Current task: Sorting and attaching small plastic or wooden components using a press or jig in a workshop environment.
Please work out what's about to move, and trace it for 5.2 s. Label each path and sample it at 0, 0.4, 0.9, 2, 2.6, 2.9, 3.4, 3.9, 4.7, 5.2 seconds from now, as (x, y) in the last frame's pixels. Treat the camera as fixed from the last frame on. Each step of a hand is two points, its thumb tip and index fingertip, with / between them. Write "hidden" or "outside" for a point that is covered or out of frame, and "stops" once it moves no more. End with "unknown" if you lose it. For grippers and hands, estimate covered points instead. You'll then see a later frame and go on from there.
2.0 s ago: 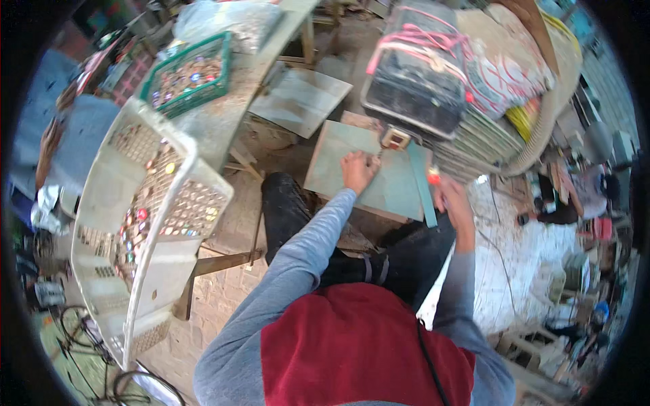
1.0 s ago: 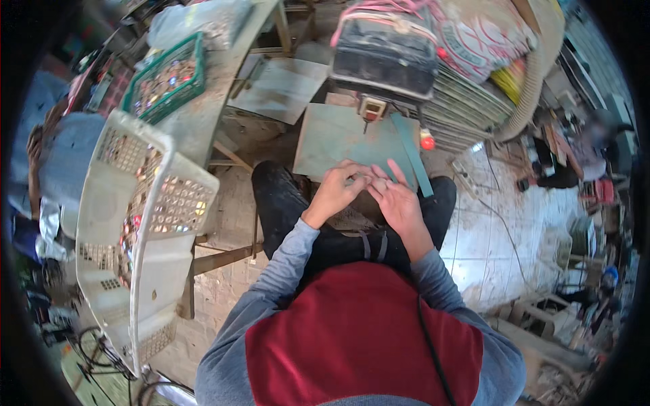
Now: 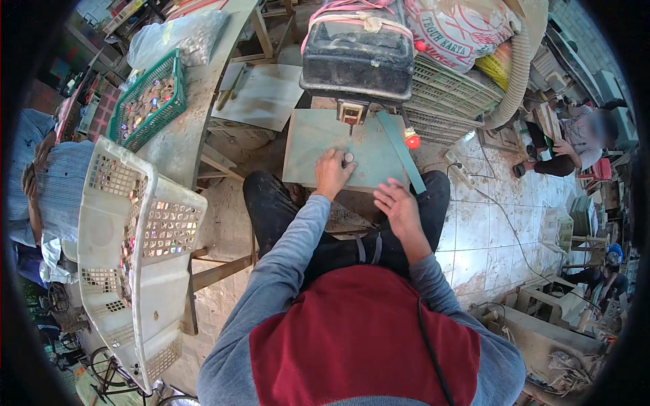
drill press feed lever with red knobs: (409, 133) (409, 133) (400, 128) (411, 114) (398, 121) (411, 132) stops
small wooden disc: (349, 157) (351, 141) (351, 141) (351, 141) (352, 140) (337, 146) hidden hidden hidden hidden
left hand: (351, 162)/(345, 154) (353, 147)/(348, 142) (353, 145)/(347, 139) (353, 144)/(345, 141) (354, 142)/(346, 139) (340, 142)/(336, 144) (202, 78)/(223, 69) (128, 282)/(133, 267) (147, 227)/(142, 233) (142, 224)/(137, 229)
right hand: (394, 185)/(390, 179) (423, 140)/(416, 133) (397, 137)/(399, 133) (400, 101)/(401, 88) (401, 126)/(399, 121) (437, 162)/(414, 161) (381, 191)/(371, 192) (366, 194)/(362, 198) stops

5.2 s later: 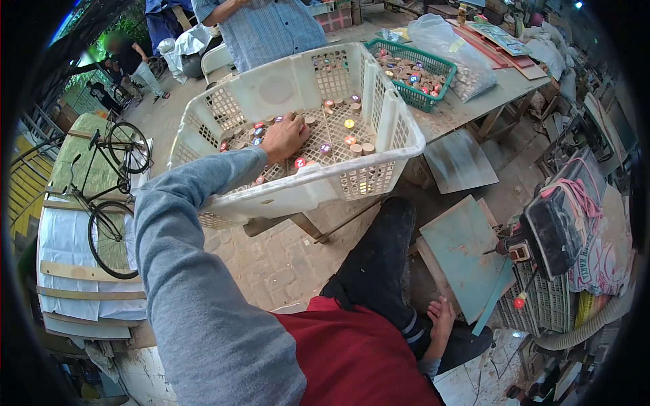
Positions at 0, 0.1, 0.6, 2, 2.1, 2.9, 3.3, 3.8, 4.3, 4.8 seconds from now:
handful of wooden discs: (301, 127) (306, 124) (351, 120) (350, 108) (349, 107) (339, 104) (346, 86) (344, 94) (441, 302) (435, 308)
left hand: (309, 128)/(299, 125) (313, 123)/(304, 120) (355, 127)/(350, 117) (357, 109)/(356, 98) (356, 110)/(355, 101) (349, 105)/(348, 96) (351, 91)/(351, 85) (367, 112)/(373, 100) (446, 305)/(454, 295) (442, 315)/(460, 298)
right hand: (446, 299)/(440, 297) (446, 299)/(440, 298) (448, 300)/(441, 299) (444, 300)/(438, 299) (444, 300)/(438, 300) (442, 299)/(436, 298) (442, 298)/(435, 297) (440, 295)/(435, 288) (463, 292)/(445, 277) (455, 297)/(452, 284)

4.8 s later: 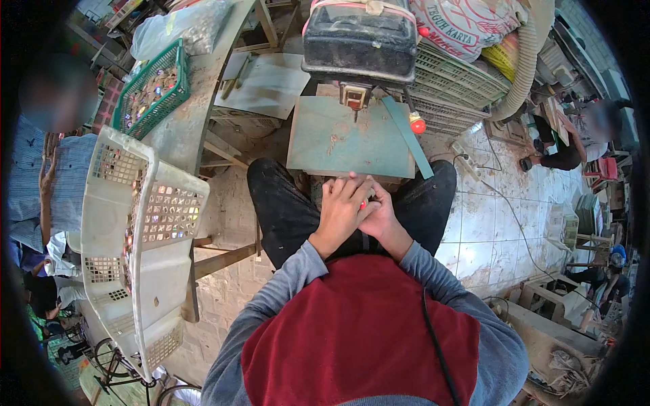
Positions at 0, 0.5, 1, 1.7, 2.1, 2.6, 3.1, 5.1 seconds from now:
handful of wooden discs: (364, 206) (362, 198) (382, 199) (412, 187) (443, 165) (435, 154) hidden hidden
small wooden disc: hidden (326, 186) (355, 151) (354, 143) (355, 127) stops
left hand: (375, 204)/(371, 178) (327, 182)/(329, 179) (355, 156)/(355, 144) (357, 149)/(351, 139) (355, 133)/(350, 126) stops
right hand: (370, 178)/(353, 175) (370, 184)/(357, 184) (390, 184)/(380, 184) (420, 165)/(414, 158) (448, 137)/(441, 130) (421, 125)/(414, 130) (404, 116)/(408, 111) (412, 131)/(407, 125)

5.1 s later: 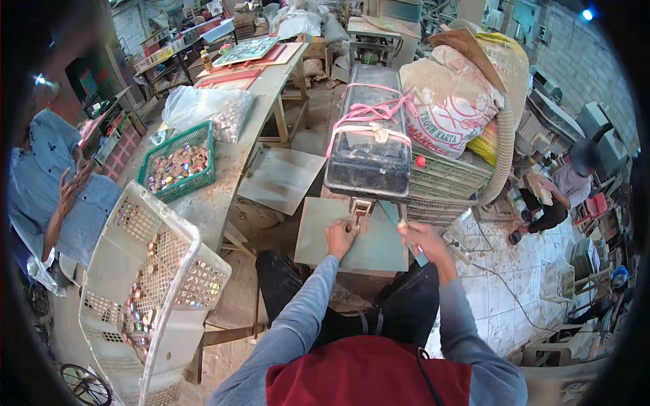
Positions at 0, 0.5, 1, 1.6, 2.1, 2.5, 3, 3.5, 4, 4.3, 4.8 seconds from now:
drill press feed lever with red knobs: (402, 222) (406, 223) (406, 223) (406, 223) (406, 223) (406, 223) (406, 223) (408, 223) (401, 214) (402, 206) (410, 202)
handful of wooden discs: hidden (391, 298) (383, 291) (382, 295) (390, 294) (391, 295) (423, 256) (420, 256) hidden hidden hidden
small wooden disc: (355, 227) (233, 142) hidden hidden hidden hidden hidden hidden hidden hidden hidden
small wooden disc: hidden hidden hidden (361, 271) (349, 239) (353, 237) (353, 230) stops
left hand: (356, 231)/(350, 226) (232, 152)/(245, 148) (372, 279)/(373, 269) (359, 270)/(361, 267) (350, 243)/(348, 236) (353, 241)/(355, 231) (354, 236)/(351, 227) stops
right hand: (406, 229)/(401, 224) (388, 280)/(384, 282) (381, 276)/(378, 277) (380, 277)/(377, 279) (390, 275)/(388, 281) (392, 276)/(389, 281) (430, 228)/(419, 234) (422, 224)/(411, 228) (399, 222)/(400, 217) (397, 213)/(403, 205) (398, 207)/(404, 202)

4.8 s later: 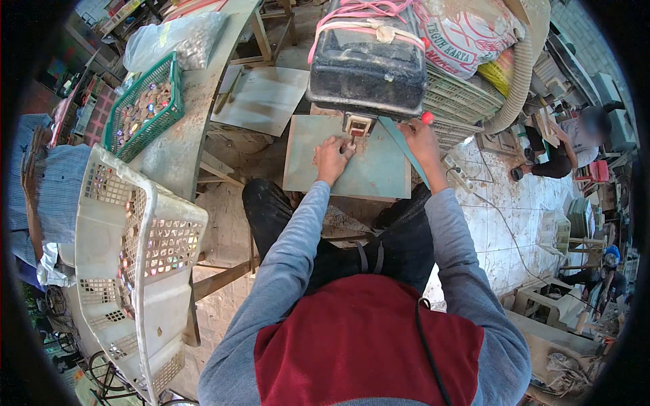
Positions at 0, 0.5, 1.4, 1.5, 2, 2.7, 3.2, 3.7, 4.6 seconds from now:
drill press feed lever with red knobs: (414, 121) (416, 121) (408, 147) (410, 146) (410, 146) (410, 146) (410, 146) (410, 146) (403, 128)
handful of wooden discs: hidden hidden (430, 188) (427, 199) (381, 225) (385, 219) (387, 226) (429, 190) hidden
small wooden disc: (351, 146) (352, 146) (347, 146) (338, 150) hidden hidden hidden hidden hidden
small wooden disc: hidden hidden hidden hidden hidden (370, 206) (346, 158) (348, 152) (350, 146)
left hand: (353, 152)/(349, 142) (353, 152)/(346, 141) (350, 151)/(344, 146) (344, 152)/(337, 149) (181, 72)/(197, 61) (364, 212)/(369, 197) (345, 163)/(343, 153) (350, 159)/(346, 148) (352, 152)/(347, 143)
right hand: (400, 126)/(407, 121) (402, 118)/(406, 107) (422, 160)/(413, 164) (429, 169)/(417, 172) (381, 205)/(373, 205) (380, 198)/(369, 198) (380, 205)/(375, 206) (431, 159)/(419, 159) (398, 135)/(406, 127)

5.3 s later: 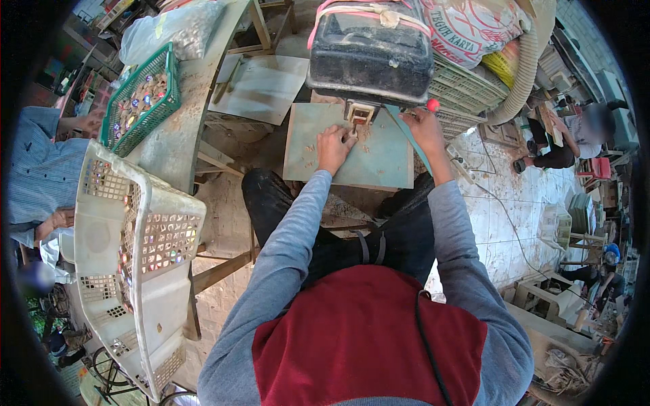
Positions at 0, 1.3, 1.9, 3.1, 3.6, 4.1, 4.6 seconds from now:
drill press feed lever with red knobs: (414, 110) (414, 116) (415, 135) (415, 135) (415, 135) (415, 135) (408, 131)
handful of wooden discs: hidden hidden (421, 196) (383, 207) (388, 217) hidden hidden
small wooden disc: (352, 134) (351, 134) (334, 146) hidden hidden hidden hidden
small wooden disc: hidden hidden hidden (361, 180) (350, 151) (350, 135) (352, 135)
left hand: (354, 141)/(348, 132) (355, 141)/(348, 135) (336, 144)/(330, 145) (360, 188)/(359, 173) (350, 158)/(346, 146) (352, 141)/(347, 133) (353, 140)/(347, 133)
right hand: (402, 116)/(409, 108) (412, 83)/(414, 70) (427, 168)/(413, 170) (379, 189)/(371, 177) (382, 197)/(377, 197) (444, 136)/(434, 134) (407, 138)/(411, 133)

